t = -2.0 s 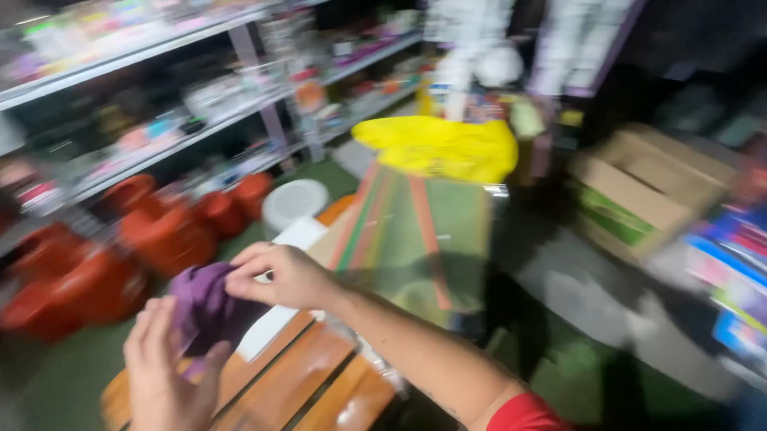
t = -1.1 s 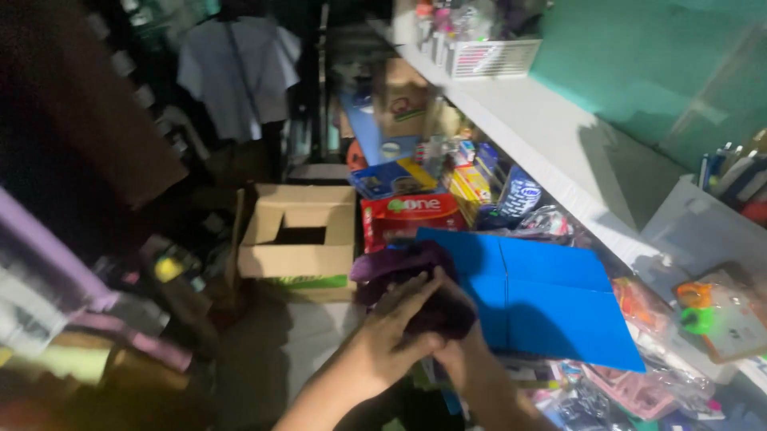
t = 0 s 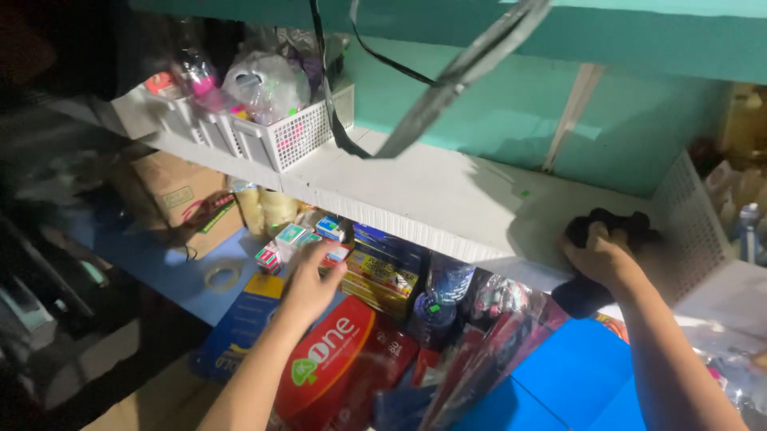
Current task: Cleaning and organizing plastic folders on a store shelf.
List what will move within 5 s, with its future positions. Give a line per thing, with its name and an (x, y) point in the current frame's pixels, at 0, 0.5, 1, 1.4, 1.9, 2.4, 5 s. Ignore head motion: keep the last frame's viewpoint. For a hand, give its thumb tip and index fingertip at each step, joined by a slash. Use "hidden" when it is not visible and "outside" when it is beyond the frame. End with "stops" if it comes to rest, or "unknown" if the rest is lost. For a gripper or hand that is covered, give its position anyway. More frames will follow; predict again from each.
purple cleaning cloth: (605, 249) (600, 225) (453, 165) (345, 142) (281, 171) (419, 161) outside
left hand: (343, 265)/(336, 242) (300, 208)/(290, 176) (269, 208)/(280, 183) (264, 203)/(275, 176) (241, 154)/(245, 146) (310, 189)/(313, 179) outside
right hand: (558, 246)/(595, 231) (580, 212)/(590, 210) (433, 158)/(449, 158) (327, 149)/(337, 133) (287, 178)/(284, 162) (412, 172)/(416, 171) outside

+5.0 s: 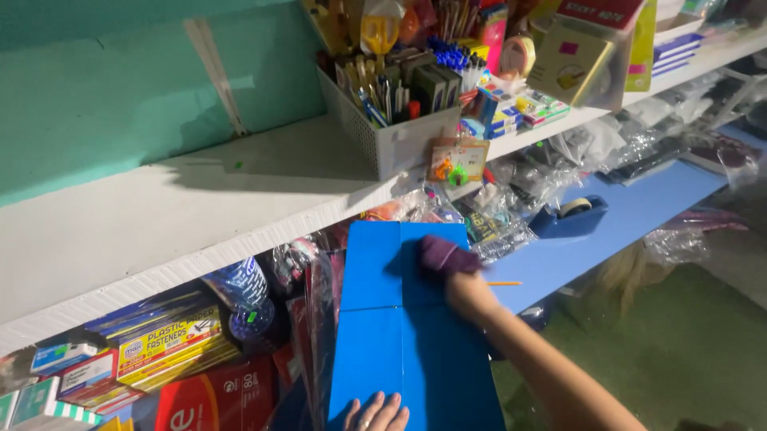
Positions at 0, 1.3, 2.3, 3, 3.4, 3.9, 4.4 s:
purple cleaning cloth: (446, 260) hidden outside (291, 400) (301, 310) (379, 297) (490, 420)
blue folder with elastic cord: (410, 321) (446, 353) (172, 243) stops
clear snap envelope with blue folders: hidden hidden (400, 344) (400, 344) (400, 344) (400, 344) (420, 368)
left hand: (406, 421)/(403, 407) (347, 421)/(341, 383) outside/(363, 376) outside/(341, 406) outside/(338, 405) outside/(331, 408) (358, 363)/(346, 350)
right hand: (452, 279)/(439, 261) (537, 390)/(551, 360) (422, 430)/(419, 384) (382, 405)/(345, 384) (350, 327)/(322, 313) (401, 319)/(393, 290) (492, 367)/(488, 357)

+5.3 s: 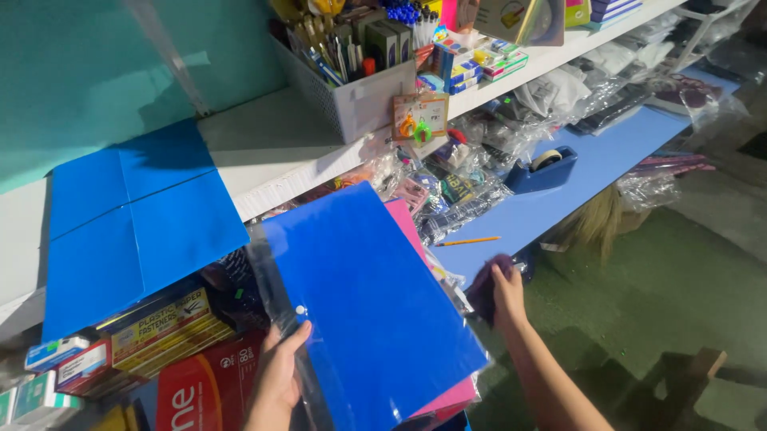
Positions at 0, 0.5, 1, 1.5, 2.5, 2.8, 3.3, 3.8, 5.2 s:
purple cleaning cloth: (489, 287) (480, 253) stops
clear snap envelope with blue folders: (366, 305) (374, 313) (380, 329) (385, 308) (385, 302) (392, 315) (399, 316) (403, 319) (396, 324)
left hand: (307, 323)/(303, 308) (352, 360)/(349, 347) (394, 368)/(394, 359) (384, 327)/(398, 308) (392, 357)/(400, 306) (408, 399)/(416, 344) (408, 378)/(413, 353) (408, 361)/(408, 339) (386, 363)/(399, 338)
right hand: (495, 264)/(493, 261) (500, 293)/(483, 292) (453, 284)/(459, 247) (397, 367)/(396, 350) (404, 405)/(401, 389) outside outside outside (413, 348)/(411, 345)

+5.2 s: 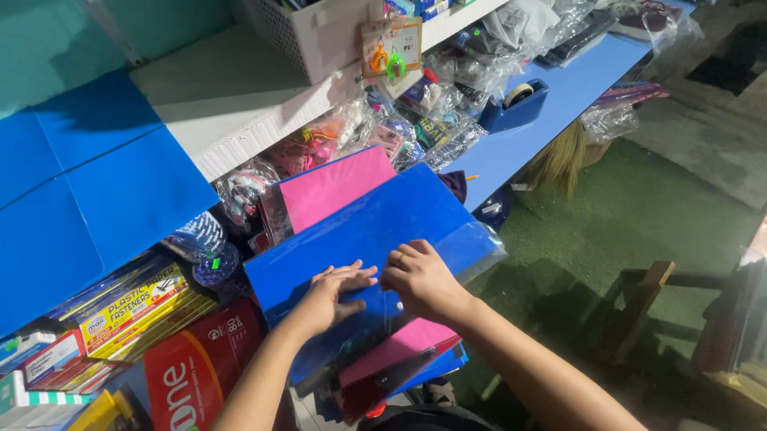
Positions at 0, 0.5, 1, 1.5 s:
left hand: (364, 309)/(375, 283) (382, 339)/(383, 304) (379, 338)/(378, 318) (373, 326)/(373, 319)
right hand: (389, 288)/(388, 286) (451, 373)/(444, 366) (446, 372)/(442, 368) (406, 328)/(401, 296)

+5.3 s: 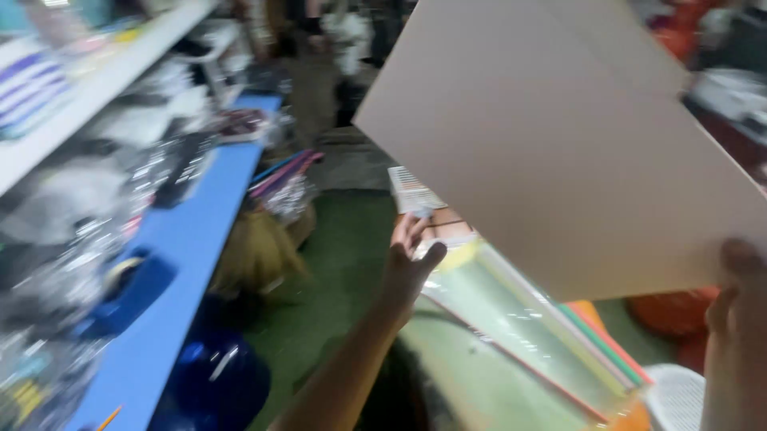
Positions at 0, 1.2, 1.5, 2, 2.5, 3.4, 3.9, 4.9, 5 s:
stack of white folders: (563, 150) outside outside outside outside outside outside outside outside
left hand: (441, 246)/(411, 213) outside outside outside outside outside outside outside outside
right hand: (733, 234)/(749, 232) outside outside outside outside outside outside outside outside

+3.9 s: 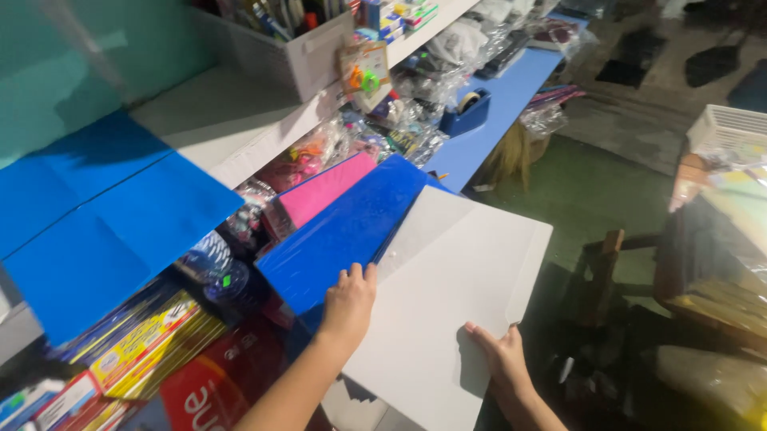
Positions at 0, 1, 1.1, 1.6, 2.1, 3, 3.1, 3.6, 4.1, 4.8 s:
clear snap envelope with blue folders: (342, 239) (357, 241) (354, 242) (340, 238) (341, 241) (250, 267) (250, 267) (372, 253) (386, 249) (415, 231)
stack of white folders: (446, 299) (444, 286) (442, 286) (435, 286) (444, 283) (437, 241) (392, 246) (126, 233) (147, 234) (147, 234)
left hand: (359, 289)/(367, 269) (353, 342)/(330, 320) (308, 332)/(290, 325) (311, 313)/(299, 310) (309, 316)/(297, 309) (348, 328)/(327, 311) (344, 335)/(326, 322) (159, 280)/(136, 280) (384, 309)/(354, 281) (393, 292)/(372, 261)
right hand: (469, 325)/(478, 322) (463, 316)/(470, 311) (462, 317)/(466, 313) (448, 315)/(452, 315) (471, 307)/(472, 311) (488, 268)/(484, 277) (439, 257)/(434, 268) (462, 269)/(471, 235) (488, 259)/(498, 237) (486, 262)/(494, 236)

